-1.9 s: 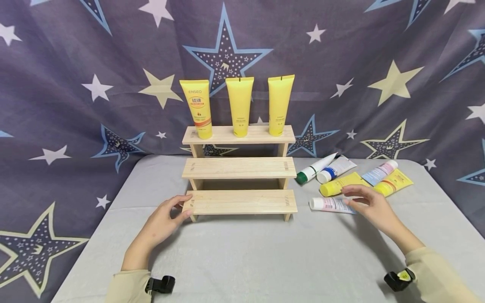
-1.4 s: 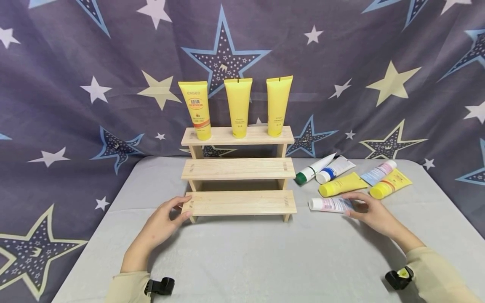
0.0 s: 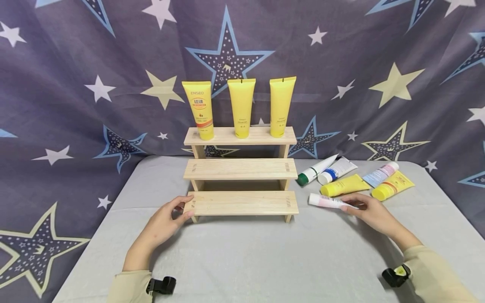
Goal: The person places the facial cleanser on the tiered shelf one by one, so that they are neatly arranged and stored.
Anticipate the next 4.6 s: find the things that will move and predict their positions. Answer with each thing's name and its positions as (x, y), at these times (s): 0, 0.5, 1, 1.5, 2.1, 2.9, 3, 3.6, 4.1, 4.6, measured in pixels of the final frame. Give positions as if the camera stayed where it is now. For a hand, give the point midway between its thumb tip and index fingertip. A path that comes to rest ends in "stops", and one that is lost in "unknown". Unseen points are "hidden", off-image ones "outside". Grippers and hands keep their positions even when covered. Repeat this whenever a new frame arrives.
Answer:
pink and blue cleanser tube: (331, 203) (331, 200) (329, 199) (332, 193) (335, 183) (296, 177) (290, 176) (264, 168) (243, 156) (228, 153)
right hand: (335, 202) (337, 195) (335, 194) (342, 192) (344, 177) (304, 168) (297, 167) (269, 159) (249, 149) (226, 144)

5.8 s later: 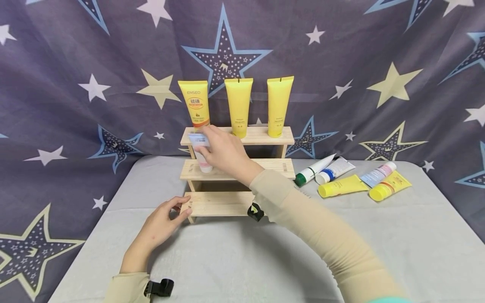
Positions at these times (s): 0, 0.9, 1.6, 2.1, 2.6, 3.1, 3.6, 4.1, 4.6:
right hand: (192, 140) (219, 144) (273, 158) (312, 168) (353, 170) (378, 175) (392, 184) (391, 187) (392, 183)

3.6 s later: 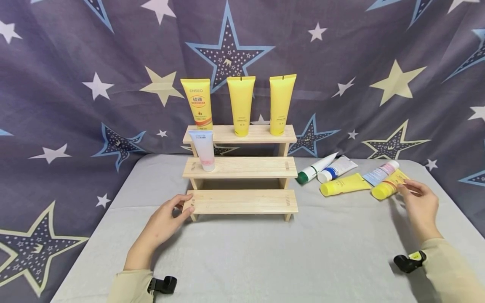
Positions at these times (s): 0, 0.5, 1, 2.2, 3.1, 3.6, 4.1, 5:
yellow cleanser tube with red stripe: (390, 185) (392, 185) (391, 184) (392, 182) (379, 179) (362, 178) (341, 176) (303, 167)
right hand: (394, 183) (394, 186) (395, 181) (392, 180) (379, 177) (361, 177) (340, 176) (302, 166)

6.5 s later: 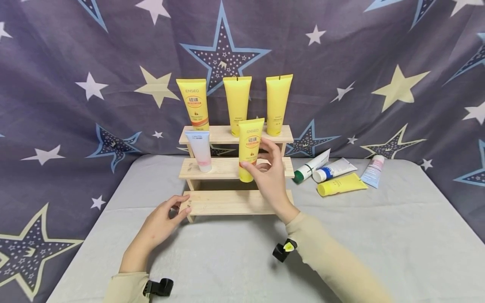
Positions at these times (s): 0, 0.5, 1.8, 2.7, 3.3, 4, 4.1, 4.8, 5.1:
yellow cleanser tube with red stripe: (249, 149) (244, 143) (238, 144) stops
right hand: (246, 150) (241, 144) (238, 149) (274, 176) (313, 185) (347, 182) (351, 181) (369, 176) (372, 174)

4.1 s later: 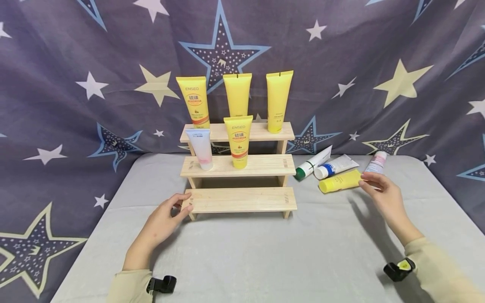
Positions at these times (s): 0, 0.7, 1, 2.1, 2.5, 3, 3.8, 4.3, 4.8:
pink and blue cleanser tube: (375, 166) (375, 166) (375, 167) (376, 165) (374, 165) (380, 166) (374, 165) (359, 168) (339, 169)
right hand: (353, 178) (371, 173) (374, 170) (370, 170) (371, 170) (383, 168) (381, 165) (368, 168) (349, 166)

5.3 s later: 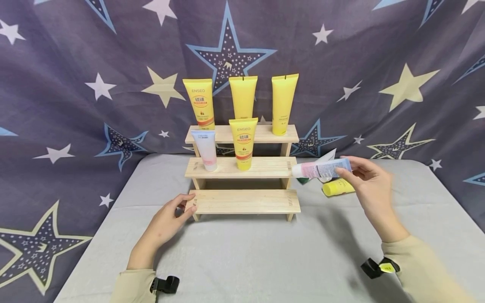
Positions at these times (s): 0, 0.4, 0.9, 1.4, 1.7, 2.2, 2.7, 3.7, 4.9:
pink and blue cleanser tube: (322, 169) (308, 164) (292, 155) (286, 149) (286, 148) (284, 149) (280, 149) stops
right hand: (333, 164) (316, 157) (296, 146) (288, 136) (285, 134) (280, 134) (276, 133) (320, 152) (364, 178)

